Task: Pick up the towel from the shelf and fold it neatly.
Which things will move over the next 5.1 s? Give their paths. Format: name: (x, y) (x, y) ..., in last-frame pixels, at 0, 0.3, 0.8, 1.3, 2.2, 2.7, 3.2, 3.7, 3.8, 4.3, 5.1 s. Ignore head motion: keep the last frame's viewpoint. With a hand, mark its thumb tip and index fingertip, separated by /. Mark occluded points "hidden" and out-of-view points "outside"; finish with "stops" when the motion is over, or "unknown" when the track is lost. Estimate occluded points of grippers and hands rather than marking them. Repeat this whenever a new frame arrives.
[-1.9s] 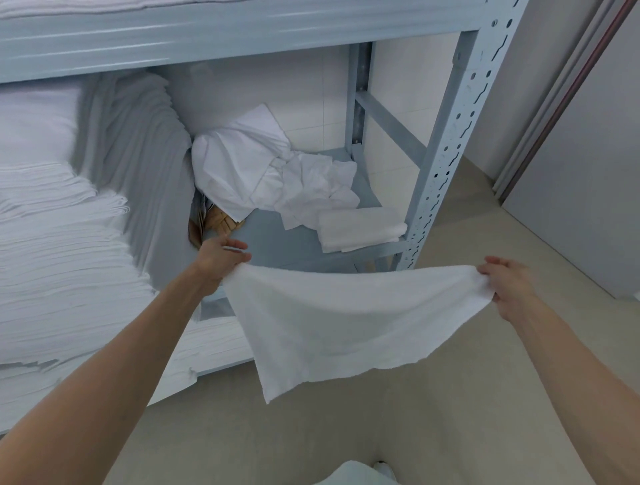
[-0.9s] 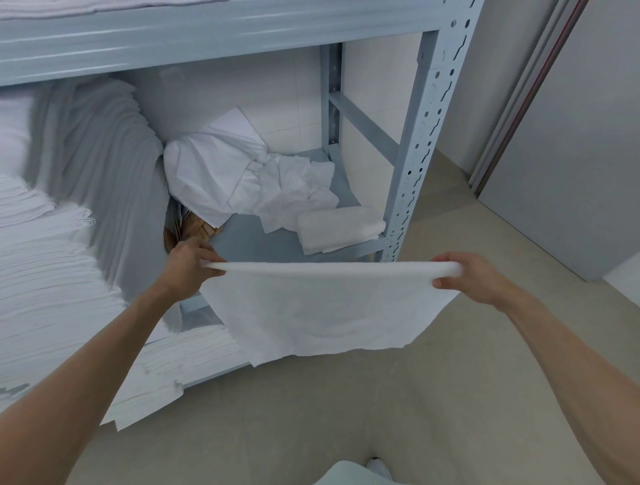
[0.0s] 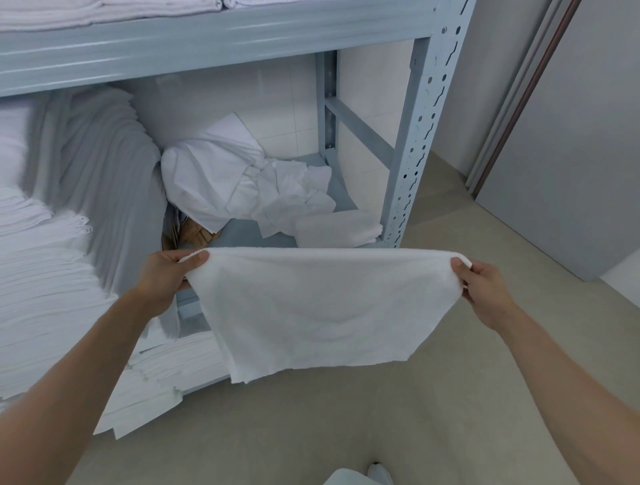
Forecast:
white towel: (322, 306) (325, 308) (330, 312) (340, 358) (354, 348) (345, 347) (391, 292) (352, 312) (356, 320) (375, 274) (375, 321)
left hand: (205, 255)/(207, 253) (199, 258)/(203, 256) (214, 271)/(210, 272) (331, 282)/(338, 286) (350, 303)/(362, 290) (314, 284)/(329, 277) (337, 258)/(348, 252) (324, 237)/(312, 218) (319, 262)/(303, 243) (356, 296)/(339, 273) (350, 264)/(349, 257)
right hand: (452, 262)/(441, 264) (449, 259)/(442, 261) (448, 270)/(457, 283) (342, 285)/(353, 294) (349, 292)/(372, 293) (387, 307)/(391, 298) (434, 262)/(445, 257) (356, 246)/(351, 244) (341, 235)/(335, 234) (360, 172)/(360, 184) (382, 309)/(382, 318)

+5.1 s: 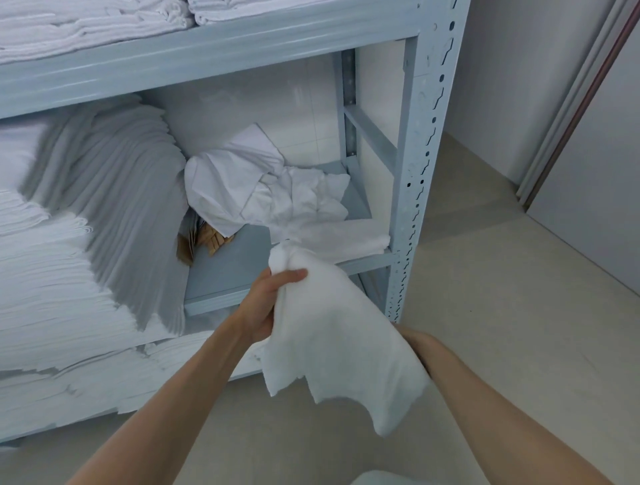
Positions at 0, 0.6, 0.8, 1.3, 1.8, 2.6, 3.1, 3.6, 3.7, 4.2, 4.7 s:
white towel: (340, 338) (352, 330) (343, 323) (344, 315) (345, 304) (364, 331) (373, 333) (383, 356) (380, 355) (366, 261) (359, 278)
left hand: (307, 275)/(313, 268) (299, 287)/(300, 288) (304, 300)/(291, 285) (314, 311)/(304, 278) (303, 271)/(289, 267) (282, 280)/(311, 296) (316, 299)/(328, 297) (341, 340)/(340, 329) (333, 340)/(334, 328) (311, 276)/(309, 248) (306, 306)/(291, 260)
right hand: (358, 325)/(358, 335) (386, 276)/(380, 275) (391, 282)/(401, 262) (382, 293)/(384, 262) (406, 244)/(406, 256) (415, 289)/(414, 288) (432, 321)/(413, 314) (432, 336)/(418, 330) (430, 342)/(419, 334) (447, 284)/(435, 267) (437, 257)/(422, 258)

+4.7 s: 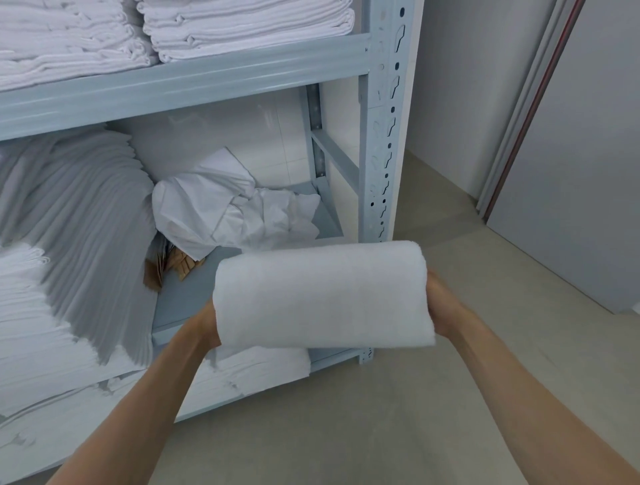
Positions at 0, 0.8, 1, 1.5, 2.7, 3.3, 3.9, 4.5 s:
white towel: (324, 296) (323, 298) (319, 289) (316, 270) (317, 260) (308, 257) stops
left hand: (273, 326)/(260, 282) (274, 275)/(279, 283) (281, 278)/(280, 278) (279, 254)/(279, 255) (308, 244)/(303, 230) (285, 226)/(279, 223) (199, 271)/(202, 268) (152, 278)/(159, 275)
right hand: (395, 272)/(381, 274) (377, 293)/(370, 284) (371, 273)/(369, 263) (353, 247)/(354, 241) (327, 239)/(326, 225) (325, 229)/(322, 218) (269, 257)/(263, 251) (210, 272)/(208, 268)

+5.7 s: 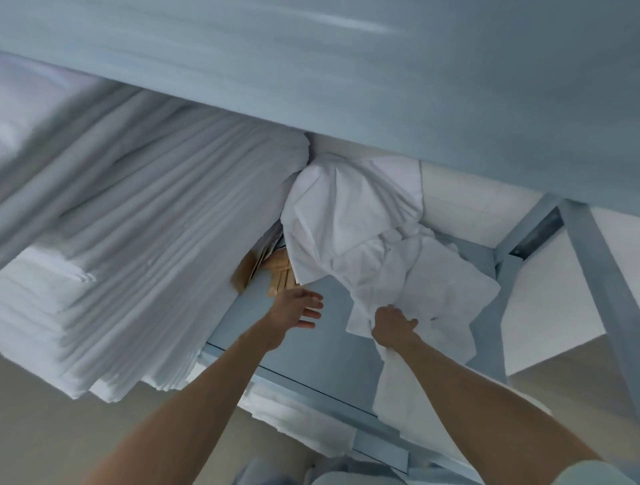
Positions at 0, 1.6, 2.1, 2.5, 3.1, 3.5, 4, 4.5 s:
white towel: (425, 295) (287, 432) outside outside outside outside outside outside
left hand: (316, 303)/(321, 303) (214, 382)/(225, 425) unknown
right hand: (378, 327)/(380, 315) (345, 399)/(314, 415) unknown

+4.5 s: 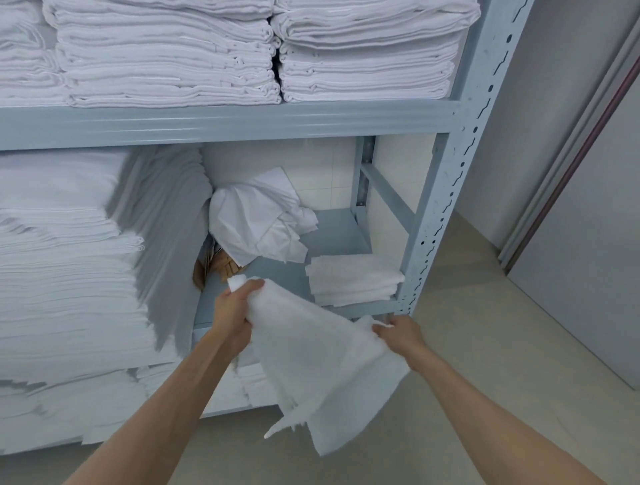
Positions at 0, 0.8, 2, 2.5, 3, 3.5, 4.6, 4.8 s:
white towel: (320, 360) (291, 349) (305, 346) (317, 357) (317, 363) (315, 349) (337, 383) (344, 394)
left hand: (264, 283)/(259, 282) (275, 259)/(288, 263) (214, 277)/(214, 281) (210, 277)/(208, 288) (219, 283)/(220, 282) (217, 286)/(224, 275) (260, 323)/(250, 334) (303, 322)/(297, 334)
right hand: (372, 327)/(379, 331) (319, 358)/(329, 372) (421, 327)/(424, 327) (443, 316)/(438, 314) (444, 321)/(434, 310) (437, 320)/(432, 314) (421, 325)/(433, 339) (386, 328)/(395, 341)

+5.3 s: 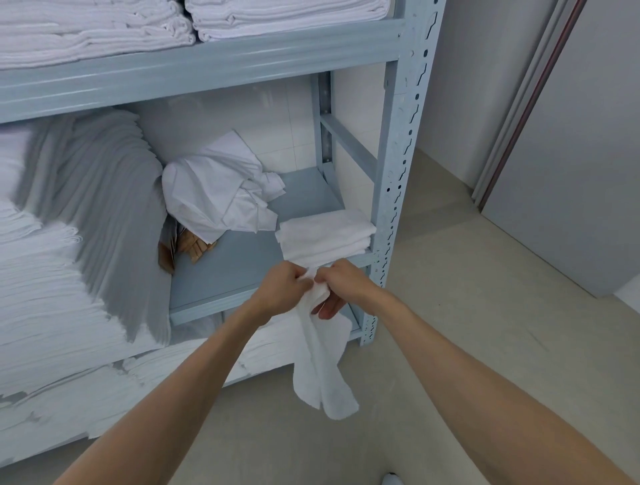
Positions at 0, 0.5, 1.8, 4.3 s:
white towel: (320, 355) (328, 338) (264, 300) (327, 316)
left hand: (306, 282)/(302, 297) (316, 289)/(316, 289) (225, 250)/(239, 240) (267, 268)/(281, 272)
right hand: (320, 281)/(315, 296) (314, 282)/(309, 295) (296, 303)/(290, 306) unknown

